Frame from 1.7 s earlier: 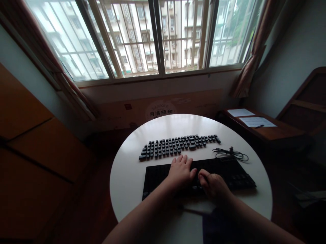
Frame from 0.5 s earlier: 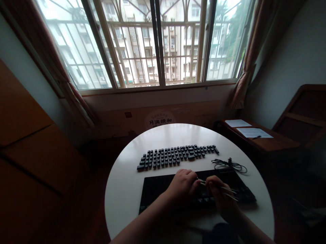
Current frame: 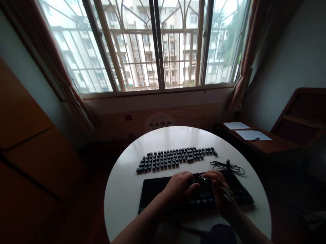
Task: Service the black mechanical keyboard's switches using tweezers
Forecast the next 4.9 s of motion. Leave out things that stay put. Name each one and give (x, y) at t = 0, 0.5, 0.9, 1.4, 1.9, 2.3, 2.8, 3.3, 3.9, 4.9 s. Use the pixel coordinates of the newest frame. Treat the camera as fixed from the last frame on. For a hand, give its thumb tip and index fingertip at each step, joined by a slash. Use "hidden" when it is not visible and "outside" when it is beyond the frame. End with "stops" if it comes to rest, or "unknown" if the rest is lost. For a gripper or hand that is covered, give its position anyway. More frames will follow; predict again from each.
wire keycap puller: (216, 186) (210, 192) (209, 193) (208, 190) (203, 153) (192, 165) (193, 166) (191, 167) (192, 167) (197, 164)
small black keycap: (198, 178) (197, 182) (195, 183) (194, 180) (188, 149) (182, 163) (183, 165) (182, 166) (182, 165) (182, 162)
left hand: (197, 186)/(192, 186) (199, 189)/(195, 189) (198, 190)/(196, 190) (197, 186)/(196, 187) (192, 187)/(191, 184) (193, 192)/(191, 187) stops
right hand: (214, 182)/(204, 179) (202, 190)/(197, 185) (200, 191)/(196, 186) (198, 186)/(194, 183) (191, 151)/(190, 148) (184, 165)/(182, 164) (187, 167)/(183, 162) (185, 167)/(182, 167) (186, 167)/(183, 167) (185, 161)/(181, 159)

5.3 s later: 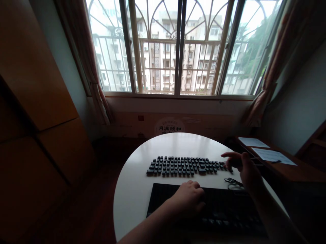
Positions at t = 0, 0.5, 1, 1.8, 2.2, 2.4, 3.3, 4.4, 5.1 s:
wire keycap puller: (244, 163) (241, 212) (234, 207) (232, 212) (240, 210) (237, 209) (246, 219) (246, 215) (205, 174)
wide black keycap: hidden hidden hidden hidden (221, 208) (217, 206) (216, 205) (214, 201) (196, 178)
left hand: (205, 207)/(204, 201) (205, 205)/(205, 199) (205, 204)/(205, 198) (204, 204)/(205, 198) (204, 204)/(205, 198) (209, 203)/(206, 198) (216, 211)/(209, 205) (210, 203)/(206, 200) (194, 182)/(192, 181)
right hand: (243, 154)/(223, 158) (228, 203)/(228, 210) (227, 200)/(226, 207) (226, 207)/(224, 213) (238, 200)/(237, 206) (233, 203)/(231, 209) (238, 208)/(231, 215) (248, 209)/(235, 206) (197, 168)/(195, 170)

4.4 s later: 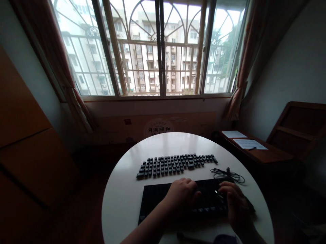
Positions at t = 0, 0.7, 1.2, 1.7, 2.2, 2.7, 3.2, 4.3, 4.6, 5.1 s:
wire keycap puller: (228, 199) (192, 169) (191, 174) (192, 174) (195, 171) (199, 172) (199, 170) (199, 166) (221, 150) (232, 193)
wide black keycap: (202, 192) (184, 175) (181, 176) (182, 174) (189, 170) (193, 174) (191, 172) stops
left hand: (199, 195)/(195, 193) (183, 178)/(181, 178) (181, 176)/(180, 177) (180, 171)/(179, 177) (181, 177)/(178, 185) (186, 187)/(183, 193) (187, 187)/(183, 192) (186, 186)/(182, 193) (185, 187)/(181, 192) (184, 185)/(180, 190)
right hand: (229, 193)/(220, 193) (184, 164)/(183, 167) (186, 175)/(183, 174) (184, 175)/(182, 173) (187, 173)/(186, 172) (194, 175)/(193, 174) (192, 171)/(191, 171) (190, 164)/(190, 166) (213, 143)/(207, 147) (227, 188)/(222, 188)

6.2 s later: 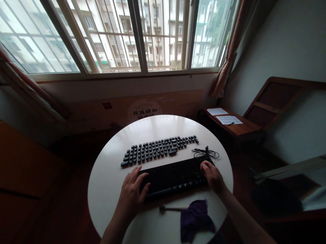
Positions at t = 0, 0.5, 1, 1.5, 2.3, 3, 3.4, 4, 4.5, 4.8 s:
wire keycap puller: (208, 167) (206, 167) (205, 173) (213, 172) (184, 216) (189, 206) (183, 208) (188, 165) (187, 151) (187, 151)
small black keycap: hidden hidden hidden hidden (165, 201) (165, 199) (167, 202) (177, 163) (180, 150) (180, 150)
left hand: (146, 183)/(147, 176) (133, 182)/(133, 181) (131, 182)/(132, 182) (139, 189)/(140, 187) (165, 203)/(169, 203) (165, 201)/(168, 206) (169, 206)/(171, 209) (158, 200)/(164, 200) stops
right hand: (202, 165)/(202, 170) (202, 164)/(202, 171) (199, 172)/(200, 176) (207, 168)/(205, 174) (182, 225)/(172, 221) (183, 199)/(174, 196) (174, 205)/(165, 201) (179, 164)/(176, 163) (179, 153)/(180, 151) (179, 153)/(180, 151)

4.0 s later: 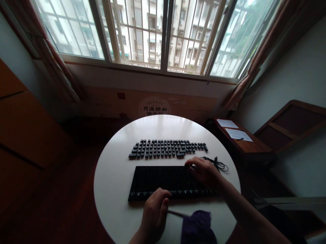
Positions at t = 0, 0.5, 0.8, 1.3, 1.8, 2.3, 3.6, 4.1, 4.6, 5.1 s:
wire keycap puller: (199, 171) (195, 157) (195, 157) (195, 156) (226, 162) (235, 179) (223, 174) (225, 178) (222, 185) (235, 181)
small black keycap: (187, 166) (188, 154) stops
left hand: (166, 199)/(171, 200) (165, 200)/(169, 200) (166, 201)/(170, 202) (166, 202)/(170, 204) (170, 201)/(172, 207) (175, 201)/(179, 197) (172, 201)/(178, 188) stops
right hand: (189, 168)/(186, 166) (187, 157)/(187, 155) (186, 156)/(187, 154) (186, 156)/(186, 153) (232, 152)/(213, 156) (228, 175)/(224, 178) (221, 176)/(219, 181) (221, 177)/(218, 181) (218, 181)/(216, 185) (230, 176)/(226, 180)

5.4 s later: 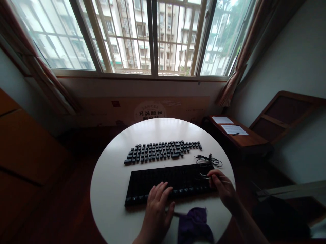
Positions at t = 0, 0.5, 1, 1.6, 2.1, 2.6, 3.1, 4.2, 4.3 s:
wire keycap puller: (215, 178) (190, 215) (191, 198) (181, 211) (182, 211) (208, 164) (199, 156) (194, 155) (194, 155)
small black keycap: (200, 176) (171, 209) (167, 201) (171, 199) (167, 201) (199, 161) (190, 156) (187, 154) (187, 154)
left hand: (168, 202)/(171, 189) (168, 209)/(175, 205) (165, 206)/(168, 194) (167, 208)/(171, 192) (170, 214)/(169, 188) (162, 204)/(165, 189) (161, 203)/(165, 191) (162, 203)/(169, 201) (163, 203)/(169, 201)
right hand: (212, 175)/(208, 177) (183, 219)/(175, 221) (190, 198)/(183, 198) (173, 209)/(167, 204) (171, 211)/(168, 206) (202, 164)/(198, 160) (192, 158)/(189, 158) (186, 157)/(187, 155) (185, 156)/(186, 155)

